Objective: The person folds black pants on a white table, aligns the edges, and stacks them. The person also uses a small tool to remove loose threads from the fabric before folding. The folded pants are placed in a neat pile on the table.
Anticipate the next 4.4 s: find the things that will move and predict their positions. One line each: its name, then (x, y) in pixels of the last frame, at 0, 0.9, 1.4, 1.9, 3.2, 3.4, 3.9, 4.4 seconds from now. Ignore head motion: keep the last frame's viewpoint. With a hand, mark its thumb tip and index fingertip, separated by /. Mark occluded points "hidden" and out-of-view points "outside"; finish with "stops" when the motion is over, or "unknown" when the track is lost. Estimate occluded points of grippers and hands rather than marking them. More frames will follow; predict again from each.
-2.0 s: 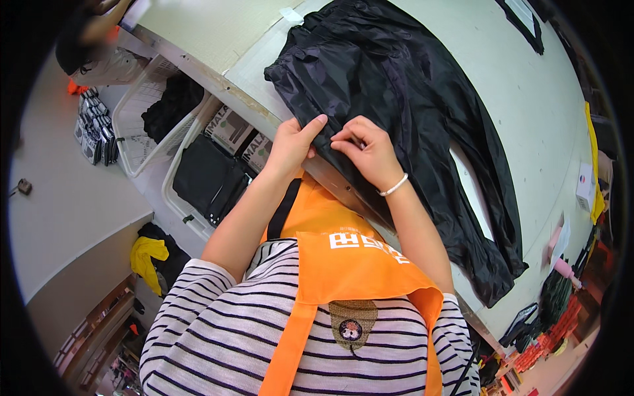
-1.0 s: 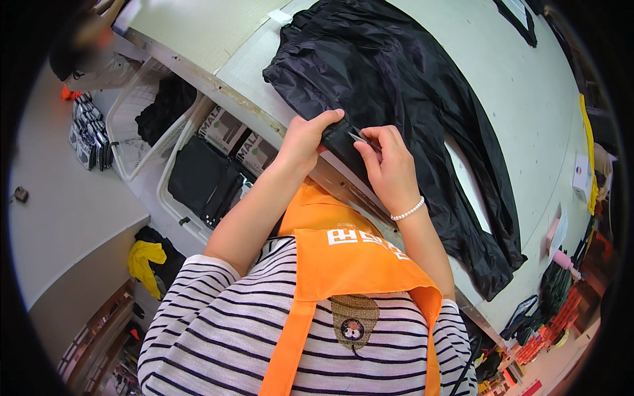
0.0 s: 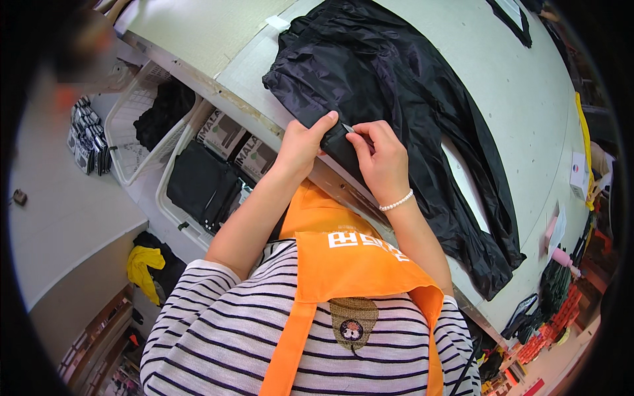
black pants: (398, 107) (399, 124) (395, 120) (399, 111) (396, 121) stops
small thread snips: (356, 134) (387, 106) (400, 94) (416, 65) (423, 67) (423, 65) (423, 66) (432, 66)
left hand: (334, 113)/(331, 121) (383, 69)/(381, 55) (385, 42)/(379, 54) (389, 44)/(389, 49) (388, 47)/(390, 56) (387, 47)/(389, 55) (389, 46)/(390, 50) (389, 44)/(388, 45)
right hand: (352, 135)/(360, 132) (416, 102)/(419, 98) (409, 94)/(402, 79) (402, 56)/(406, 53) (406, 63)/(409, 60) (411, 55)/(413, 57) (408, 62)/(409, 56) (421, 64)/(429, 59)

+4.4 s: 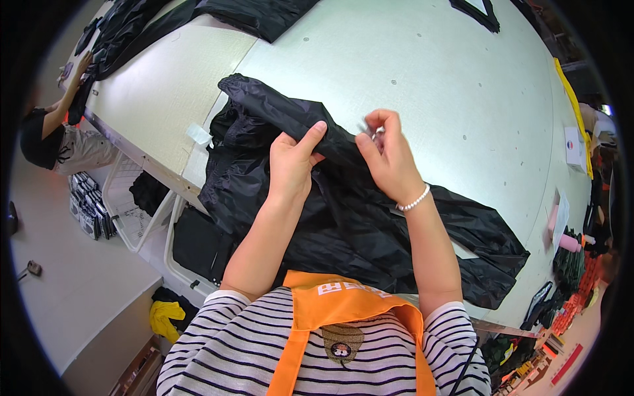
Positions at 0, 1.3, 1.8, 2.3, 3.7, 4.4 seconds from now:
black pants: (342, 208) (342, 211) (340, 212) (342, 212) (351, 224) (414, 198)
small thread snips: (372, 134) (380, 140) (368, 154) (360, 145) (364, 140) (511, 286)
left hand: (319, 123)/(320, 121) (321, 123)/(321, 131) (320, 121)/(320, 130) (327, 124)/(323, 126) (317, 162)/(320, 155) (328, 218)/(328, 192)
right hand: (358, 137)/(369, 124) (357, 132)/(361, 133) (349, 156)/(352, 152) (351, 153)/(361, 142) (355, 143)/(358, 139) (510, 283)/(513, 282)

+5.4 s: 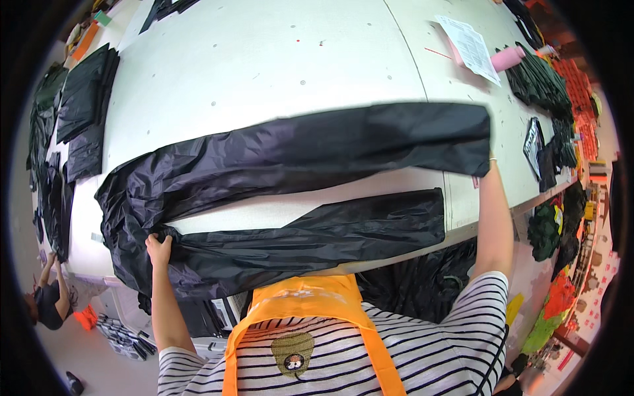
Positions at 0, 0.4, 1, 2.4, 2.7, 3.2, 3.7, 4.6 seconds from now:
black pants: (248, 168) (273, 168) (266, 163) (195, 199) (188, 205) (236, 189) (260, 175) (287, 179)
left hand: (169, 236)/(155, 236) (166, 225)/(139, 224) (167, 224)/(145, 224) (148, 272)/(146, 290) (150, 277)/(158, 281) (148, 284)/(157, 284) (148, 298)/(158, 291) (129, 291)/(130, 284)
right hand: (471, 127)/(468, 123) (439, 156)/(434, 146) (437, 113)/(439, 126) (240, 96)/(236, 86) (229, 92)/(231, 81) (342, 205)/(344, 181) (445, 236)/(463, 226) (439, 205)/(444, 200)

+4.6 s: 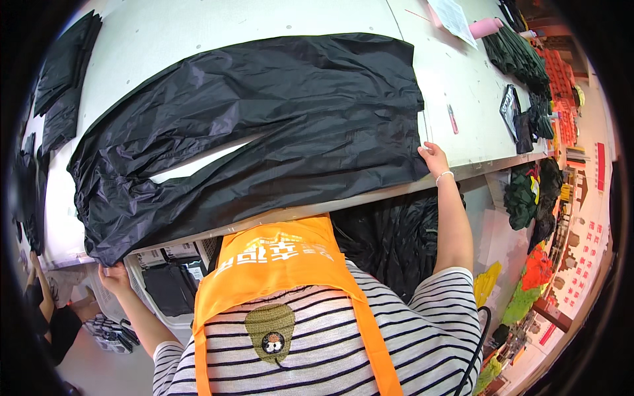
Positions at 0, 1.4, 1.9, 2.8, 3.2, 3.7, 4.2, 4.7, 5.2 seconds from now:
black pants: (263, 129) (166, 116) (197, 108) (253, 73) (229, 106) (257, 97) (271, 105) (274, 113) (285, 139)
left hand: (101, 263)/(102, 255) (158, 312)/(162, 312) (154, 200)/(130, 189) (123, 191)/(118, 187) (129, 194)/(124, 179) (118, 182)/(108, 188) (129, 217)/(122, 209) (131, 228)/(125, 219) (142, 239)/(130, 213)
right hand: (419, 148)/(423, 145) (377, 65)/(379, 56) (419, 106)/(426, 96) (454, 37)/(448, 35) (410, 104)/(419, 107) (404, 100)/(407, 99) (427, 118)/(430, 115) (417, 94)/(422, 97) (424, 94)/(429, 104)

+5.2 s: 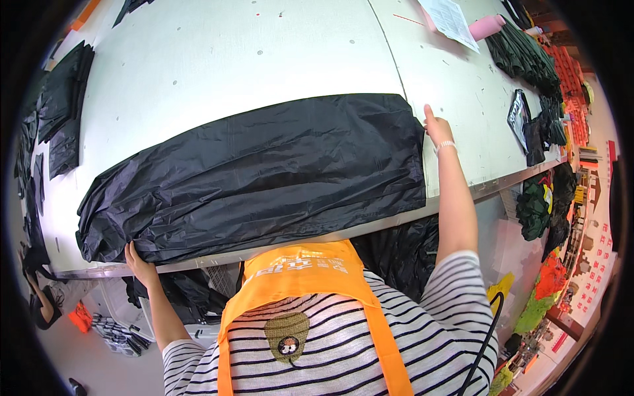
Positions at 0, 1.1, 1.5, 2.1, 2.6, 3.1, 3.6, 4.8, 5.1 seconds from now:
black pants: (267, 173) (262, 168) (206, 187) (159, 191) (143, 205) (141, 204) (140, 207) (141, 205) (147, 206)
left hand: (143, 265)/(131, 243) (145, 254)/(135, 237) (155, 250)/(147, 234) (174, 256)/(159, 233) (112, 225)/(97, 214) (96, 207)/(85, 206) (98, 205)/(88, 204) stops
right hand: (418, 113)/(426, 123) (427, 169)/(431, 170) (405, 142)/(409, 122) (100, 183)/(103, 178) (104, 176)/(108, 173) (92, 200)/(95, 197) stops

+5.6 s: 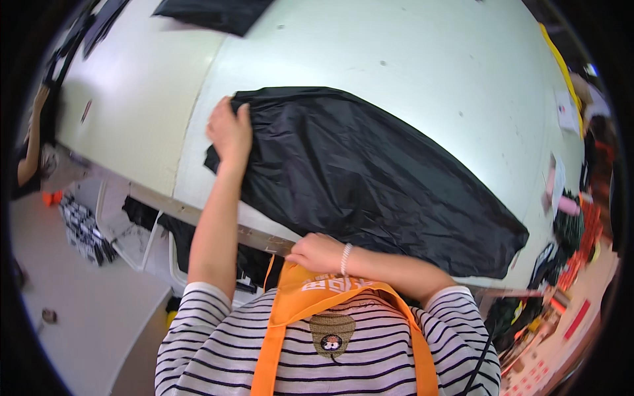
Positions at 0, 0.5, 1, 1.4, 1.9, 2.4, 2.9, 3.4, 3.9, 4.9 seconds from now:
black pants: (362, 178) (386, 193) (440, 217) (459, 227) (465, 231) (445, 227) (429, 215) (409, 220) (378, 207) (373, 214)
left hand: (244, 107)/(228, 98) (368, 253)/(387, 236) (395, 250)/(409, 225) (381, 247)/(397, 220) (382, 246)/(396, 219) (293, 246)/(316, 216) (287, 240)/(306, 222) (311, 170)/(276, 173) (326, 170)/(290, 166) (194, 147)/(177, 145)
right hand: (289, 254)/(296, 253) (420, 140)/(426, 138) (429, 194)/(447, 178) (512, 220)/(520, 219) (516, 237)/(523, 236) (480, 282)/(483, 269) (493, 266)/(493, 256) (501, 241)/(502, 241) (419, 224)/(420, 209) (352, 206)/(354, 181)

